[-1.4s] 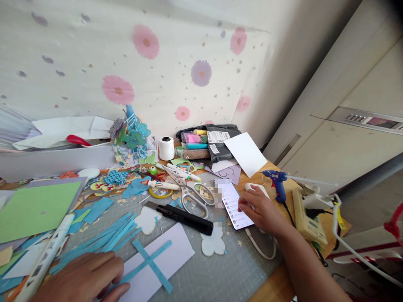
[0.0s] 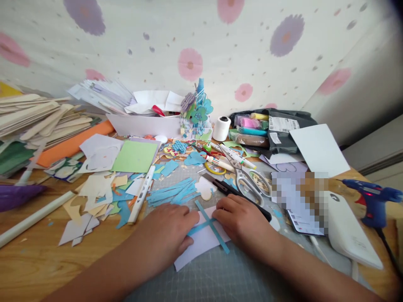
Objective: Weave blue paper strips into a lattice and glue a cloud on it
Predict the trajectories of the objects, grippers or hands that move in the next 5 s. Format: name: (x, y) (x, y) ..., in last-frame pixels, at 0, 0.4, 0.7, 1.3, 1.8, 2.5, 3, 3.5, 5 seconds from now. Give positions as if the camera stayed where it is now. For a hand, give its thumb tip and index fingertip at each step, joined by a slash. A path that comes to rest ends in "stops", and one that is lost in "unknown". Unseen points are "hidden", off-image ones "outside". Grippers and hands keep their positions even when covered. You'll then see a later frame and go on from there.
blue paper strip: hidden hidden hidden (176, 194) (204, 222) (189, 205) (192, 211) (197, 216) (204, 221)
left hand: (188, 239)/(192, 232) (171, 201)/(166, 208) (175, 205)/(171, 208) (169, 201)/(168, 205) (193, 228)/(197, 232) (185, 209)/(191, 210) (185, 214)/(192, 218) (190, 220)/(195, 223) (199, 232)/(202, 229)
right hand: (219, 218)/(217, 222) (220, 227)/(215, 234) (218, 232)/(215, 238) (218, 234)/(211, 236) (227, 220)/(215, 220) (218, 231)/(211, 230) (215, 231)/(210, 231) (217, 232)/(211, 232) (219, 231)/(214, 231)

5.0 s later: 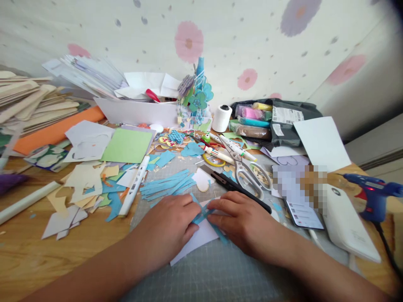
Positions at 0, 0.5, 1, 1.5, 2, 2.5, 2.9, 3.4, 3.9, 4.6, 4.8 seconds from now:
blue paper strip: (200, 220) (199, 220) (195, 223) (193, 228) stops
blue paper strip: (201, 214) (199, 215) (198, 217) (190, 224) (189, 223) (190, 223) (193, 221) (193, 222) (195, 220) stops
blue paper strip: hidden hidden hidden hidden (180, 187) (195, 204) (194, 210) (194, 210) (196, 211) (199, 213) (199, 212)
left hand: (195, 225)/(198, 222) (194, 224)/(199, 222) (194, 221)/(194, 223) (172, 189)/(174, 194) (175, 191)/(172, 195) (186, 204)/(191, 201) (187, 214)/(196, 216) (187, 216)/(195, 217) (188, 215)/(196, 216) (191, 218)/(199, 218) (191, 217)/(195, 219)

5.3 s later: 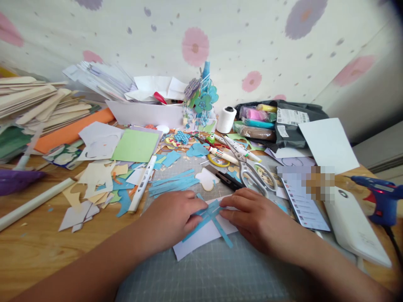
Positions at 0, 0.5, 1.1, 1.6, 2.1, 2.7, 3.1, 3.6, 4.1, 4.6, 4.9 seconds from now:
blue paper strip: (207, 215) (208, 213) (207, 214) (206, 215) (205, 215) (205, 216) (205, 216) (196, 224) stops
blue paper strip: (207, 209) (208, 207) (207, 208) (205, 211) (201, 212) (202, 211) (203, 210) (196, 219) (191, 219) stops
left hand: (200, 217)/(202, 219) (201, 217)/(204, 217) (199, 215)/(201, 218) (199, 224)/(204, 216) (200, 225)/(205, 214) (199, 219)/(206, 209) (198, 219)/(191, 228) (195, 215)/(191, 224) (181, 197)/(187, 204) (173, 189)/(175, 187) (173, 189)/(172, 193)
right hand: (233, 218)/(221, 220) (227, 222)/(221, 222) (226, 224)/(219, 224) (231, 218)/(217, 215) (227, 223)/(214, 220) (228, 222)/(216, 218) (228, 224)/(217, 220) stops

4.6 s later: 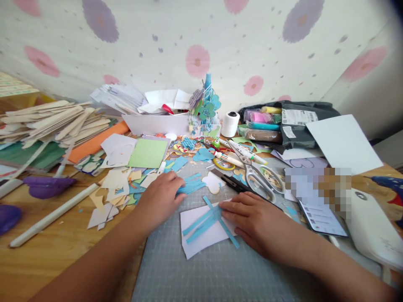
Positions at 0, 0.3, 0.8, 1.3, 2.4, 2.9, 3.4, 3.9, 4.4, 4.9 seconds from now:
blue paper strip: (204, 227) (205, 227) (204, 228) (204, 227) (204, 228) (204, 229) (204, 228) (204, 227) (207, 225) (196, 224)
blue paper strip: (202, 225) (203, 225) (202, 226) (202, 225) (202, 225) (203, 226) (203, 225) (203, 224) (206, 221) (207, 217)
blue paper strip: (198, 221) (199, 220) (198, 222) (197, 221) (199, 221) (196, 223) (203, 218) (204, 216) (203, 217) (209, 210)
blue paper strip: hidden (188, 185) (189, 182) (204, 213) (181, 228) (197, 215) (198, 229) (200, 237) (202, 225) (210, 220)
left hand: (182, 192)/(184, 190) (182, 192)/(181, 196) (180, 189)/(181, 193) (192, 207)/(191, 213) (172, 217)/(173, 225) (189, 208)/(191, 214) (188, 234)/(190, 238) (189, 244)/(187, 237) (198, 224)/(201, 223) (205, 219)/(213, 221)

